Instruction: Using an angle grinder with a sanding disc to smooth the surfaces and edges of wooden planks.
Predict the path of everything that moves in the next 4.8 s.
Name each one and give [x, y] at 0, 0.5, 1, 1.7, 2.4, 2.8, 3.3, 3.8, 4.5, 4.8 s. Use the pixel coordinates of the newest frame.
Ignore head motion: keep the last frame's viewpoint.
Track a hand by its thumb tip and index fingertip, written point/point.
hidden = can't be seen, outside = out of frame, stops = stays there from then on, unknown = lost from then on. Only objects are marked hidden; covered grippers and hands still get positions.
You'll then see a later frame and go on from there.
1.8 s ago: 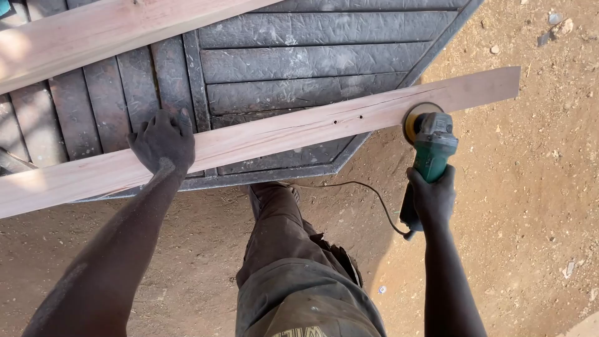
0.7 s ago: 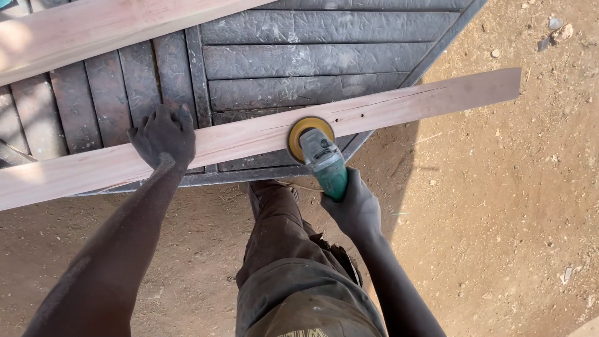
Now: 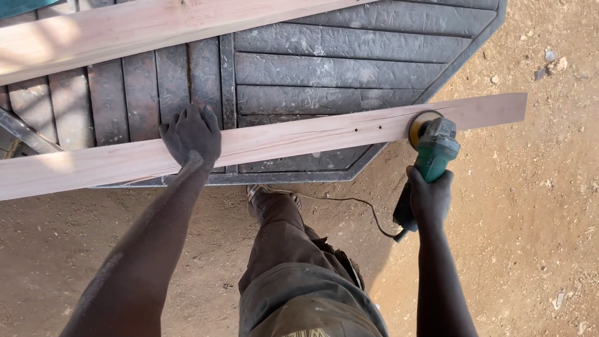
green angle grinder with yellow sanding disc: [432, 159] [270, 168] [370, 170] [393, 169] [408, 182] [390, 188] [409, 182] [420, 177] [498, 180] [486, 180]
long pale wooden plank with cracks and drilled holes: [201, 152] [182, 154] [174, 153] [186, 151] [156, 151] [155, 146] [178, 148] [189, 150] stops
left hand: [206, 105]/[202, 119] [156, 135]/[135, 127] [162, 145]/[146, 138] [172, 141]/[151, 132] [227, 166]/[230, 124] [271, 105]/[257, 109] [284, 104]/[274, 116] stops
right hand: [406, 169]/[434, 174] [273, 197]/[292, 168] [348, 187]/[378, 184] [371, 189]/[400, 186] [381, 203]/[409, 196] [370, 208]/[397, 203] [395, 201]/[417, 193] [407, 197]/[428, 187] [473, 185]/[494, 191] [463, 187]/[481, 192]

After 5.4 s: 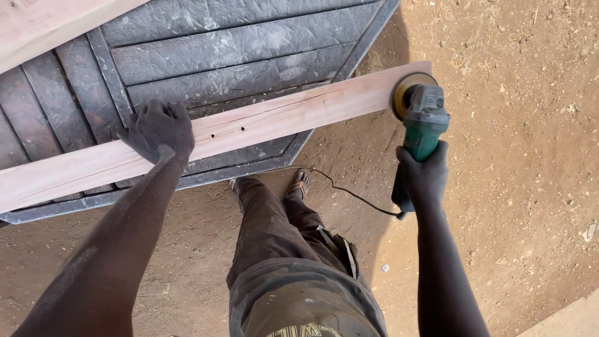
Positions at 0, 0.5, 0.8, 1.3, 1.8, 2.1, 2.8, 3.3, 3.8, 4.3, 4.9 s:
green angle grinder with yellow sanding disc: [422, 134] [398, 143] [465, 136] [408, 116] [408, 116] [410, 105] [322, 128] [409, 104] [291, 149] [396, 136] [391, 147]
long pale wooden plank with cracks and drilled holes: [54, 178] [64, 173] [53, 176] [55, 175] [52, 175] [51, 175] [55, 174] [42, 177] [48, 178] stops
right hand: [399, 150]/[426, 154] [381, 163]/[407, 157] [440, 145]/[457, 152] [388, 140]/[419, 133] [385, 139]/[414, 131] [389, 129]/[419, 122] [318, 160]/[339, 137] [384, 128]/[418, 125] [294, 181]/[312, 150] [372, 156]/[403, 151] [371, 168]/[400, 159]

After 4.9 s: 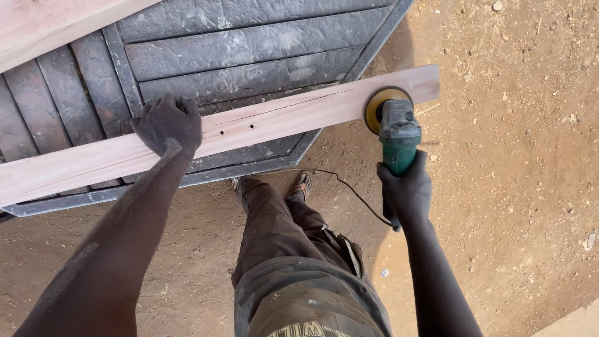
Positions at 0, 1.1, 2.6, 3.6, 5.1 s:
green angle grinder with yellow sanding disc: [400, 147] [399, 150] [336, 158] [339, 151] [410, 116]
long pale wooden plank with cracks and drilled holes: [61, 171] [68, 169] [70, 167] [75, 167] [67, 167]
right hand: [380, 168]/[408, 159] [378, 168]/[406, 164] [330, 189]/[353, 162] [337, 182]/[359, 155] [386, 136]/[417, 128]

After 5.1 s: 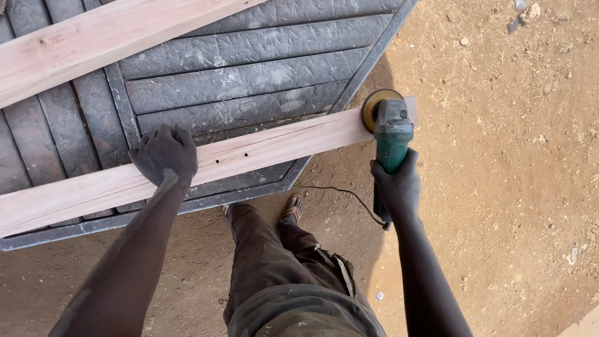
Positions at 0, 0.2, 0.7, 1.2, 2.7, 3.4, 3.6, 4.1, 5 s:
green angle grinder with yellow sanding disc: [392, 144] [305, 172] [337, 177] [232, 200] [249, 176] [223, 199] [182, 225] outside [178, 219]
long pale wooden plank with cracks and drilled holes: [64, 200] [53, 204] [32, 211] [47, 203] [171, 190] [171, 192] [147, 207] [128, 220] [164, 202]
left hand: [179, 127]/[177, 142] [171, 126]/[172, 138] [91, 229]/[61, 172] [57, 227]/[51, 181] [211, 194]/[187, 153] outside outside outside outside
right hand: [371, 163]/[400, 154] [302, 201]/[323, 176] [314, 195]/[343, 191] [224, 234]/[252, 205] [247, 207]/[271, 181] [209, 225]/[243, 204] [163, 249]/[203, 231] outside [166, 241]/[200, 232]

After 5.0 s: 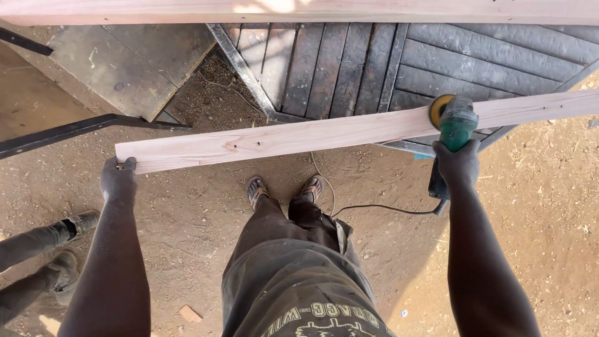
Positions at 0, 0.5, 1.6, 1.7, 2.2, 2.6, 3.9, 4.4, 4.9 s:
green angle grinder with yellow sanding disc: [456, 130] [432, 135] [418, 131] [393, 136] [237, 155] [273, 159] [345, 189] [306, 169] [293, 157]
long pale wooden plank with cracks and drilled holes: [388, 126] [384, 124] [384, 128] [385, 126] [368, 127] [340, 128] [327, 125] [362, 125] [376, 117]
left hand: [134, 158]/[128, 158] [132, 158]/[128, 159] [132, 161]/[125, 160] [131, 160]/[124, 159] [111, 145]/[117, 148] [71, 140]/[114, 147] [122, 126]/[131, 148] [154, 149]/[159, 173] [175, 134]/[193, 148]
right hand: [435, 143]/[461, 146] [413, 145]/[434, 151] [403, 146]/[428, 147] [379, 153]/[404, 149] [237, 179]/[255, 155] [258, 178]/[286, 167] [323, 202]/[347, 206] [281, 187]/[316, 182] [269, 173]/[302, 171]

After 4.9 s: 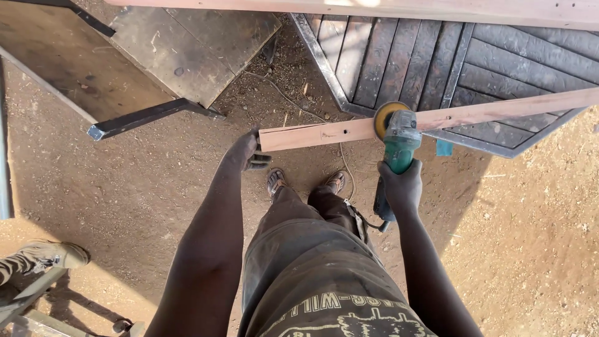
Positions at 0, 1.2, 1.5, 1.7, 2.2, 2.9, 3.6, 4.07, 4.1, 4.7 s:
green angle grinder with yellow sanding disc: [400, 150] [355, 159] [319, 152] [342, 152] [323, 152] [309, 156] [335, 154] [303, 152] [301, 152] [292, 153]
long pale wooden plank with cracks and drilled holes: [463, 115] [453, 120] [448, 119] [448, 119] [448, 119] [446, 121] [441, 121] [436, 121] stops
right hand: [378, 164]/[404, 163] [338, 177]/[365, 171] [309, 176]/[333, 163] [328, 173]/[355, 163] [311, 177]/[338, 163] [300, 181]/[326, 163] [320, 175]/[348, 163] [294, 177]/[319, 158] [292, 177]/[318, 158] [287, 180]/[311, 156]

